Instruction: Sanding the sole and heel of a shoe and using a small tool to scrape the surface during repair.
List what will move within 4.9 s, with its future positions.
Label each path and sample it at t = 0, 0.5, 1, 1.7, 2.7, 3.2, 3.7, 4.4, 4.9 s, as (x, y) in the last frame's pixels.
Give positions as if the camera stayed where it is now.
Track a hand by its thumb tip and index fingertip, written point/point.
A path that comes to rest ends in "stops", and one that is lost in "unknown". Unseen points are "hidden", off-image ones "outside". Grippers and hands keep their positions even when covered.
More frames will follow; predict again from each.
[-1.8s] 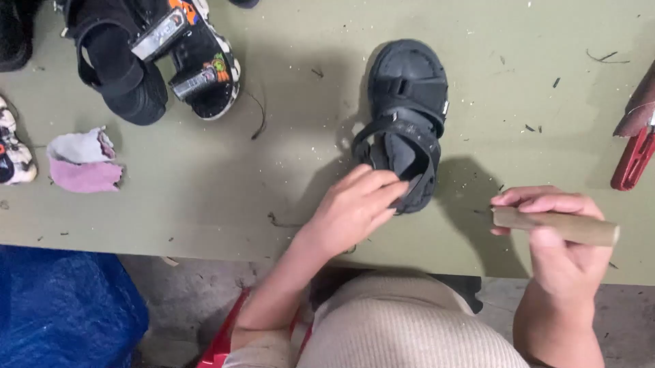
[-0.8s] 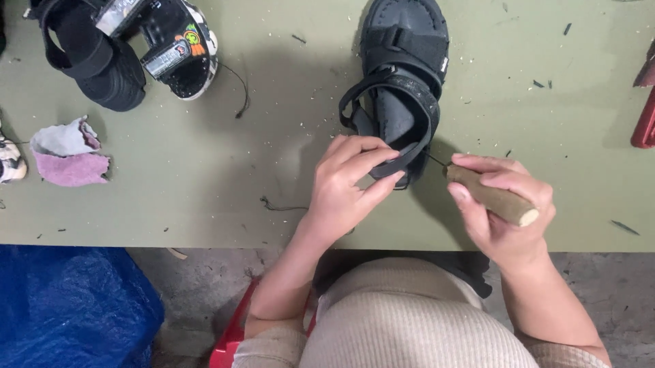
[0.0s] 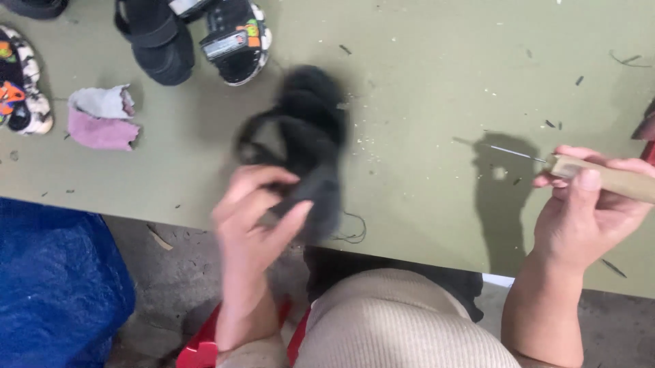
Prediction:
black strap sandal: (302, 151) (173, 144) (167, 139) (168, 133) stops
wooden-handled awl: (581, 171) (384, 141) (578, 87) (593, 95) stops
black heeled shoe: hidden hidden hidden outside outside (425, 125) (432, 147) (427, 142) (430, 140)
small black heel cap: hidden hidden hidden hidden (326, 5) (393, 195) (432, 223) (433, 220) (435, 218)
black rubber sole pad: hidden hidden hidden hidden hidden (440, 83) (446, 108) (435, 105) (438, 106)
left hand: (308, 200)/(282, 213) (163, 180)/(153, 218) (159, 182)/(133, 175) outside (353, 23)/outside (411, 199)/(387, 164) (429, 238)/(413, 204) (431, 238)/(424, 202) (436, 230)/(432, 197)
right hand: (590, 171)/(610, 164) (381, 155)/(375, 139) (565, 122)/(546, 101) (577, 130)/(598, 105) (565, 176)/(577, 157) (504, 200)/(511, 177) (464, 207)/(478, 169) (456, 224)/(456, 198) (443, 231)/(446, 204)

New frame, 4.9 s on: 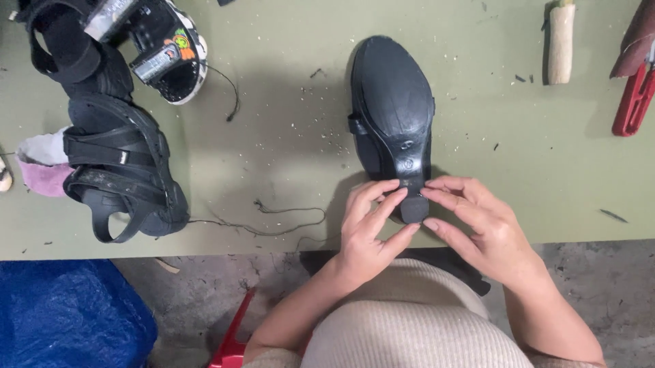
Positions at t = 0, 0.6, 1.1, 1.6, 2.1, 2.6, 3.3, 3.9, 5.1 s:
small black heel cap: (414, 210) (405, 203) (405, 204) (405, 204) (411, 205) (416, 194) (407, 183) (387, 174) (373, 186)
reddish-brown folded sandpaper: (635, 45) (635, 45) (635, 45) (635, 45) (635, 45) (635, 45) (635, 45) (635, 45) outside
black rubber sole pad: (394, 88) (387, 76) stops
left hand: (419, 221)/(406, 189) (409, 214)/(400, 187) (409, 217)/(404, 192) (408, 219)/(399, 181) (403, 216)/(415, 197) (411, 201)/(416, 191) (396, 177)/(400, 170) (369, 168)/(379, 159) (361, 188)/(371, 181)
right hand: (426, 221)/(423, 192) (418, 215)/(414, 191) (415, 217)/(414, 193) (416, 219)/(415, 188) (412, 220)/(419, 181) (404, 220)/(414, 181) (405, 218)/(417, 181) (429, 207)/(433, 163) outside/(641, 37)

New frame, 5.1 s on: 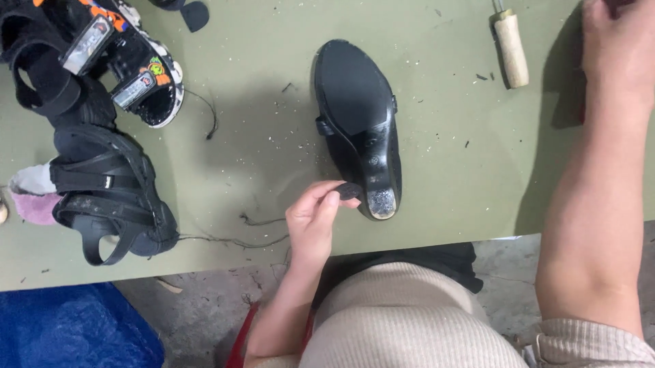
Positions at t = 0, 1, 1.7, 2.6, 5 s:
small black heel cap: (348, 191) (372, 160) (370, 159) (364, 158) (363, 156)
reddish-brown folded sandpaper: (620, 6) (402, 201) (418, 227) (386, 205) hidden
left hand: (337, 193)/(346, 186) (359, 165)/(368, 156) (354, 168)/(365, 154) (347, 162)/(362, 154) (345, 158)/(362, 150)
right hand: outside/(596, 29) (440, 201)/(409, 192) (467, 226)/(427, 222) (423, 209)/(389, 202) unknown

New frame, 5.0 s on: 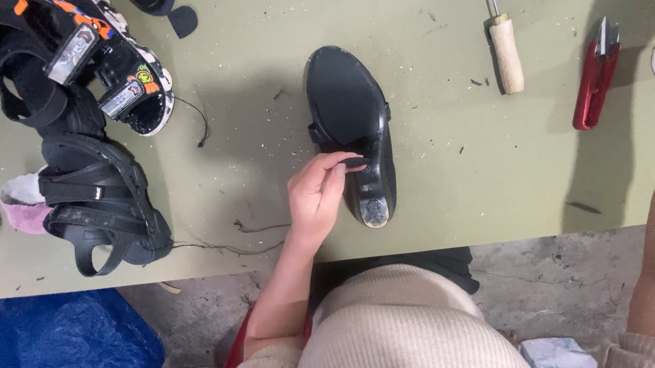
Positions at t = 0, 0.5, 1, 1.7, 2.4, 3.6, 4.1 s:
small black heel cap: (354, 163) (353, 164) (342, 179) (352, 180) (357, 193) (371, 214) (333, 206)
reddish-brown folded sandpaper: hidden hidden hidden (406, 200) (420, 158) (408, 183) (395, 202)
left hand: (336, 164)/(353, 157) (339, 167)/(354, 159) (329, 183)/(340, 172) (339, 188)/(344, 178) (350, 205)/(344, 195) (365, 221)/(367, 226) (318, 214)/(319, 209)

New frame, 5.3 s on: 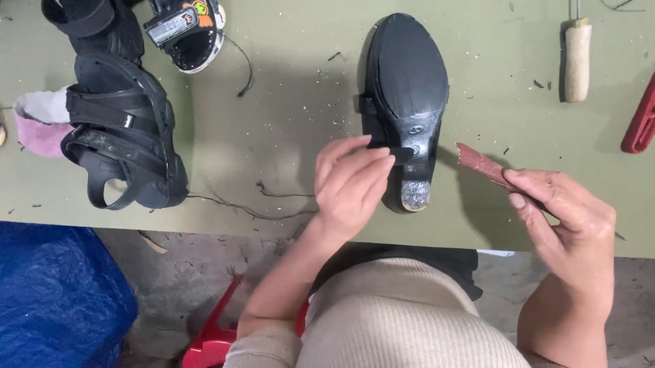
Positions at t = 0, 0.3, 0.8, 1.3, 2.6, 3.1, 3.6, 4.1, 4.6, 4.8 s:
small black heel cap: (401, 155) (414, 188) (418, 200) (418, 203) (388, 195) (391, 197) (406, 197) (416, 196) stops
reddish-brown folded sandpaper: (489, 169) (483, 165) (467, 171) (453, 179) (461, 188) (446, 203) (479, 174) (481, 179) (483, 177) (485, 175)
left hand: (390, 163)/(390, 159) (408, 197)/(407, 193) (416, 210)/(415, 215) (410, 213)/(413, 218) (380, 201)/(383, 209) (383, 204)/(385, 212) (403, 207)/(402, 212) (411, 205)/(413, 211) (421, 223)/(416, 209) (421, 199)/(418, 189)
right hand: (514, 195)/(512, 178) (507, 191)/(505, 174) (495, 197)/(488, 179) (495, 204)/(479, 189) (503, 206)/(481, 197) (485, 206)/(469, 205) (521, 190)/(503, 185) (525, 197)/(505, 190) (517, 198)/(507, 190) (519, 197)/(512, 189)

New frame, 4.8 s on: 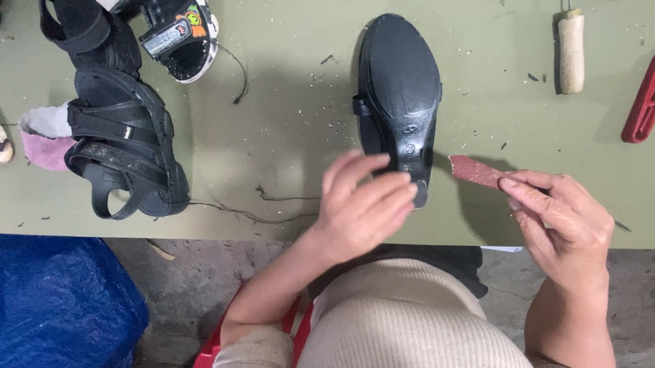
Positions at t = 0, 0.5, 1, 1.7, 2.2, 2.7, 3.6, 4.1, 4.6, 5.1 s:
reddish-brown folded sandpaper: (481, 172) (487, 167) (461, 135) (451, 55) (436, 133) (402, 86) (406, 108) (449, 78) (448, 54) (408, 53)
black rubber sole pad: (404, 65) (408, 61) (399, 36) (398, 24) (398, 24) (398, 30) (398, 24) (395, 52) (398, 28) outside
left hand: (416, 198)/(412, 188) (410, 112)/(407, 81) (394, 58)/(391, 58) (378, 9)/(358, 37) (375, 8)/(355, 39) (379, 11)/(356, 41) (386, 13)/(366, 43) (401, 105)/(399, 44) (372, 45)/(385, 32) (366, 6)/(378, 0)
right hand: (516, 192)/(507, 185) (517, 189)/(511, 177) (502, 159)/(488, 144) (490, 68)/(474, 59) (487, 141)/(463, 132) (450, 101)/(420, 90) (468, 114)/(434, 102) (495, 96)/(472, 82) (490, 75)/(478, 61) (449, 65)/(435, 53)

